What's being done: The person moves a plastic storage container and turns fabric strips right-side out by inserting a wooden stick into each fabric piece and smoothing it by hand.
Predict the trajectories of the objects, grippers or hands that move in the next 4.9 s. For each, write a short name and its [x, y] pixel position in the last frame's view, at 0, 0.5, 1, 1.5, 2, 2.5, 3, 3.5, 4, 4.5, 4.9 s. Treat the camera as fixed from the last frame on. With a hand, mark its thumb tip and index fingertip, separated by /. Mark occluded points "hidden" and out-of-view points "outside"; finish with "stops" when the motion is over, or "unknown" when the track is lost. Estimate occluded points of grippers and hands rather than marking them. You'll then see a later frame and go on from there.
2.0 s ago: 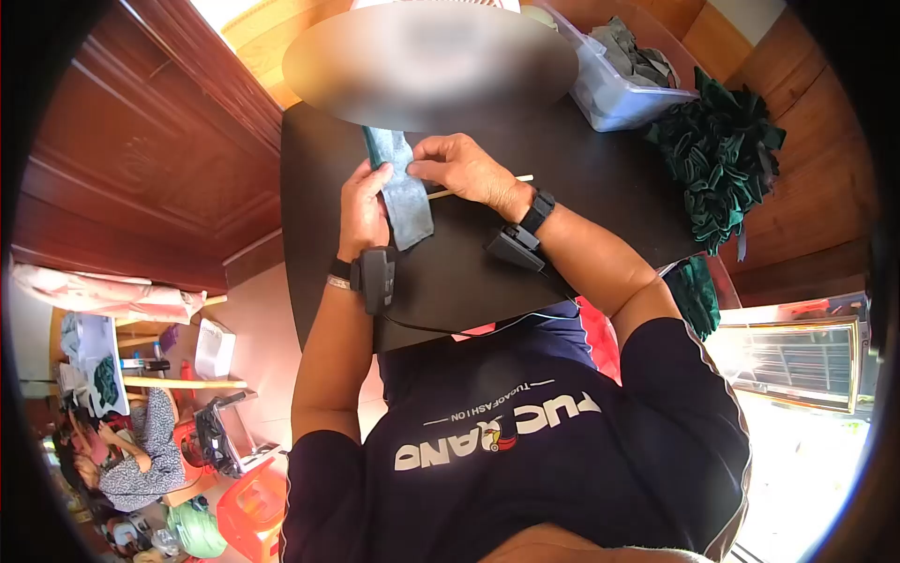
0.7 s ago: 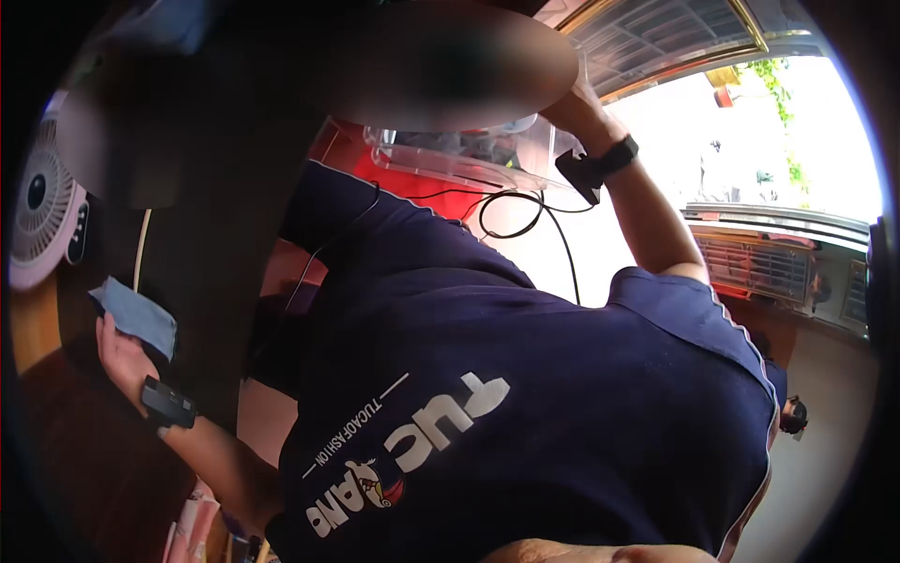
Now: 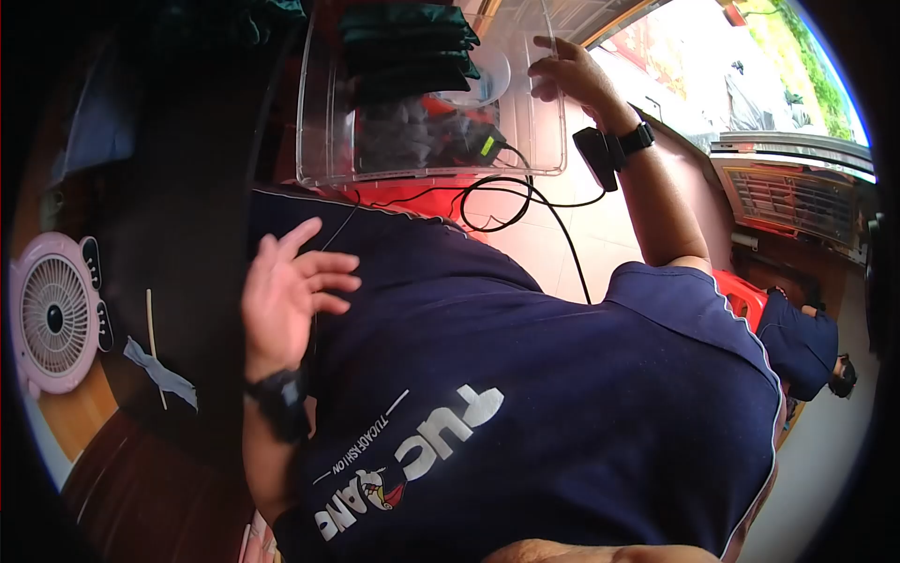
clear plastic storage container: [429, 87] [442, 82] [457, 83] [462, 77] [461, 48] [460, 78] [461, 75] [460, 88] [458, 88] [445, 74] [451, 70]
left hand: [261, 233]/[321, 225] [330, 154]/[342, 141] [329, 118]/[354, 127] [324, 114]/[355, 123] [324, 113]/[353, 117] [323, 108]/[352, 117] [317, 106]/[351, 119] [320, 108]/[349, 116] [321, 110]/[349, 120] [324, 129]/[350, 140] [327, 133]/[357, 141]
right hand: [533, 67]/[536, 42] [555, 41]/[552, 26] [590, 273]/[578, 264] [419, 176]/[419, 170] [380, 178]/[373, 142] [390, 163]/[389, 155] [397, 122]/[390, 114] [386, 139]/[381, 127] [396, 139]/[393, 126] [393, 168]/[387, 150] [389, 205]/[377, 175]

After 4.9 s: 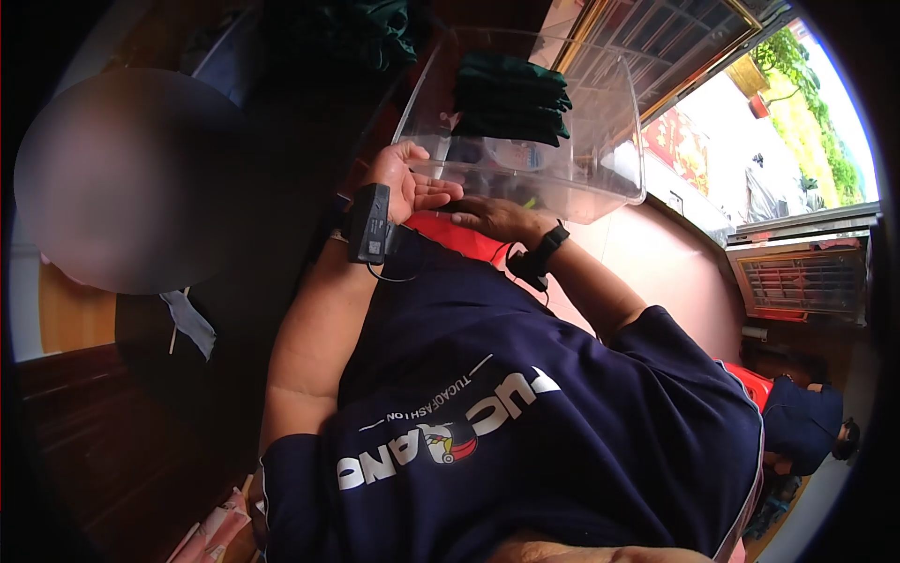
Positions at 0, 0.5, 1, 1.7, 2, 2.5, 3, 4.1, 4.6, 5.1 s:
green velvet strip with grey backing: [188, 318] [188, 318] [188, 318] [177, 315] [169, 317] [161, 327] [171, 326] [173, 325] [167, 324] [161, 324]
clear plastic storage container: [523, 127] [494, 132] [454, 98] stops
left hand: [425, 149]/[441, 167] [412, 174]/[426, 189] [251, 254]/[269, 244] [160, 328]/[173, 325] [163, 324]/[170, 327] [152, 329]/[172, 330] [153, 334]/[166, 318] [162, 324]/[168, 335] [162, 331]/[168, 341] [155, 336]/[161, 338]
right hand: [454, 225]/[444, 205] [507, 258]/[477, 235] [198, 202]/[185, 204] [172, 306]/[172, 301] [164, 305]/[167, 300] [165, 340]/[165, 323] [156, 326]/[157, 322] [170, 329]/[174, 329] [168, 323]/[168, 324] [171, 332]/[172, 323]

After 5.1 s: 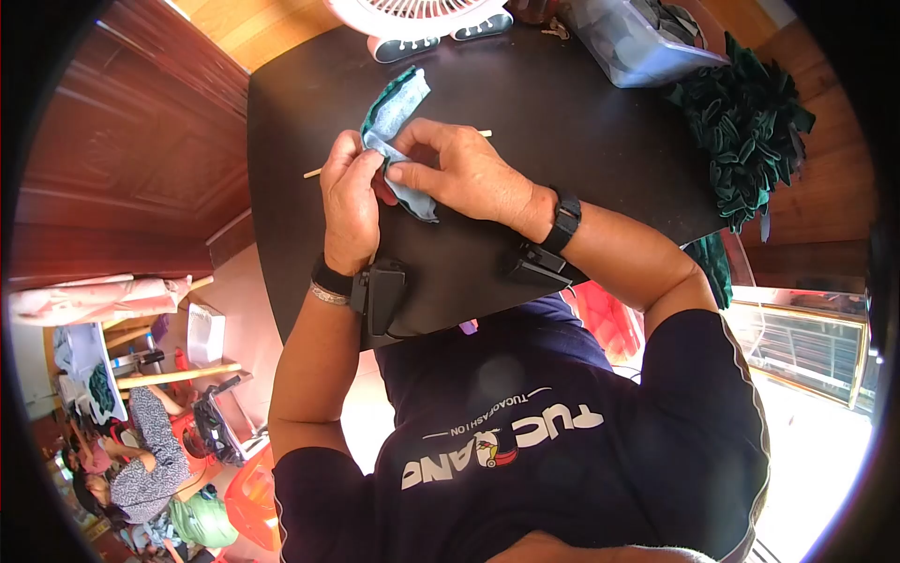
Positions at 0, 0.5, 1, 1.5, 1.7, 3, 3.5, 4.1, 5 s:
green velvet strip with grey backing: [390, 145] [394, 149] [387, 155] [382, 147] [384, 149] [379, 178] [374, 148] [388, 160] [402, 161]
left hand: [372, 149]/[377, 159] [368, 161]/[381, 147] [366, 176]/[391, 149] [363, 167]/[390, 140] [366, 161]/[393, 138] [353, 153]/[343, 129] [354, 151]/[365, 135] [363, 164]/[379, 155] [376, 153]/[386, 138]
right hand: [399, 170]/[405, 161] [396, 187]/[406, 180] [406, 157]/[408, 148] [401, 171]/[405, 157] [408, 168]/[412, 156] [387, 182]/[384, 163] [401, 172]/[395, 153] [407, 150]/[404, 138] [415, 140]/[403, 133]

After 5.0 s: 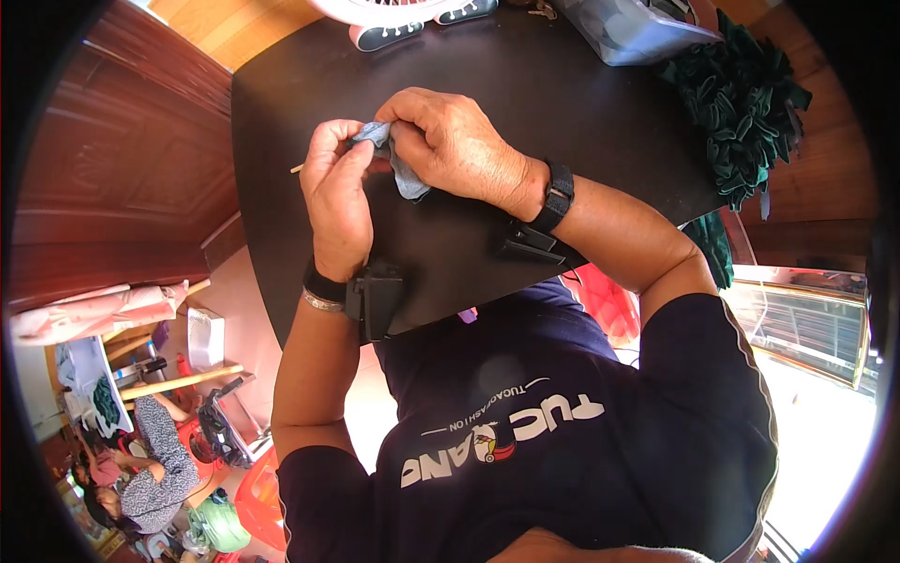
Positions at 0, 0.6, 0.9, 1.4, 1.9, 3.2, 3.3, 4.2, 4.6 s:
green velvet strip with grey backing: [388, 148] [413, 158] [409, 157] [370, 118] [372, 132] [371, 181] [353, 173] [269, 170] [295, 139]
thin wooden stick: [300, 167] [300, 167] [300, 167] [300, 167] [300, 167] [300, 167] [300, 167] [316, 165] [335, 144]
left hand: [361, 141]/[371, 126] [389, 147]/[425, 121] [379, 146]/[412, 128] [331, 135]/[362, 115] [321, 135]/[362, 124] [355, 123]/[389, 145] [331, 124]/[369, 143] [219, 154]/[249, 133] [277, 126]/[299, 103]
right hand: [401, 125]/[388, 120] [401, 119]/[392, 113] [391, 121]/[379, 109] [395, 95]/[395, 84] [386, 122]/[379, 109] [384, 134]/[394, 117] [390, 112]/[400, 95] [389, 163]/[382, 156] [374, 156]/[367, 160]

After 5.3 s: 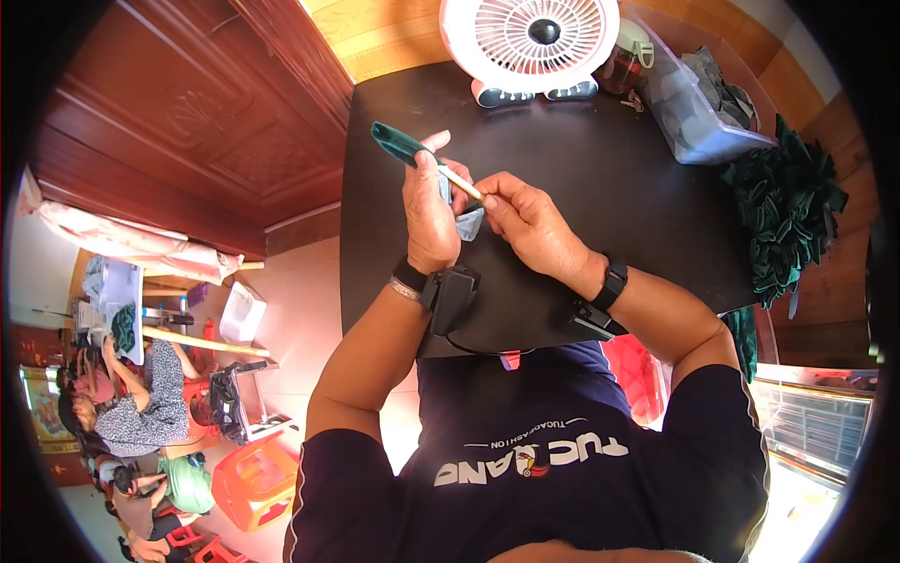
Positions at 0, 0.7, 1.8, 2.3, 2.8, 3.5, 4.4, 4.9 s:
green velvet strip with grey backing: [426, 165] [411, 175] [399, 175] [406, 176] [419, 172] [408, 140] [399, 150] [382, 154]
thin wooden stick: [456, 179] [436, 199] [442, 194] [441, 194] [451, 190] [464, 166] [453, 167] [471, 154]
left hand: [419, 154]/[446, 136] [379, 160]/[424, 157] [362, 157]/[373, 141] [363, 159]/[390, 159] [374, 146]/[390, 140] [418, 163]/[428, 147] [373, 152]/[390, 135] [352, 149]/[369, 136]
right hand: [485, 200]/[476, 202] [475, 218]/[472, 220] [483, 207]/[478, 222] [482, 207]/[473, 223] [488, 201]/[478, 218] [500, 188]/[496, 197] [508, 183]/[504, 179] [526, 168]/[523, 165]

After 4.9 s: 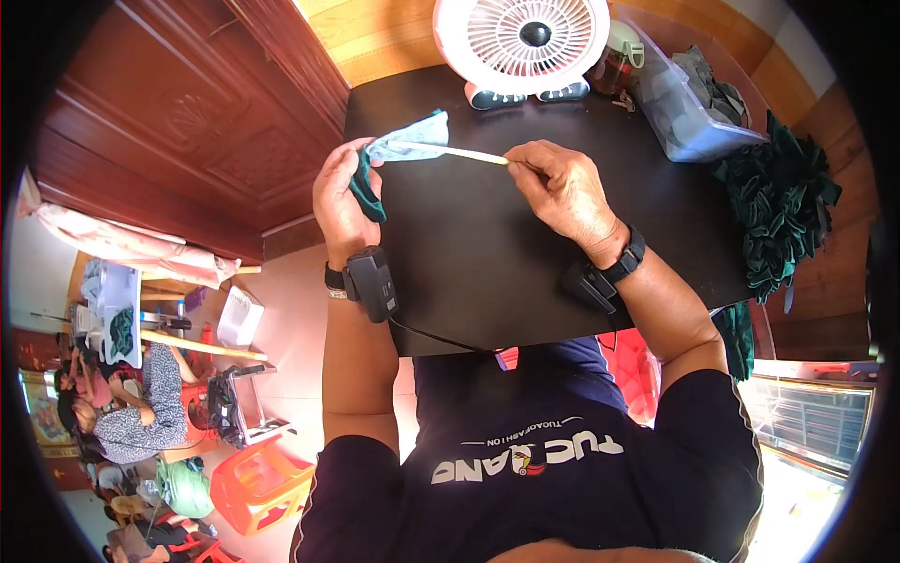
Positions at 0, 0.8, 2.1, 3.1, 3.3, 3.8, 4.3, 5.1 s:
green velvet strip with grey backing: [377, 155] [400, 168] [395, 195] [363, 185] [363, 188] [360, 187] [373, 190] [394, 186]
thin wooden stick: [461, 152] [454, 184] [439, 190] [431, 194] [427, 193] [428, 193] [431, 193] [450, 194]
left hand: [347, 151]/[364, 138] [413, 158]/[406, 136] [365, 150]/[397, 165] [318, 156]/[350, 149] [327, 152]/[362, 150] [322, 155]/[355, 155] [342, 153]/[375, 160] [361, 154]/[405, 165]
right hand: [517, 167]/[514, 165] [486, 200]/[477, 212] [484, 205]/[481, 218] [487, 211]/[488, 215] [484, 212]/[486, 216] [489, 212]/[491, 215] stops

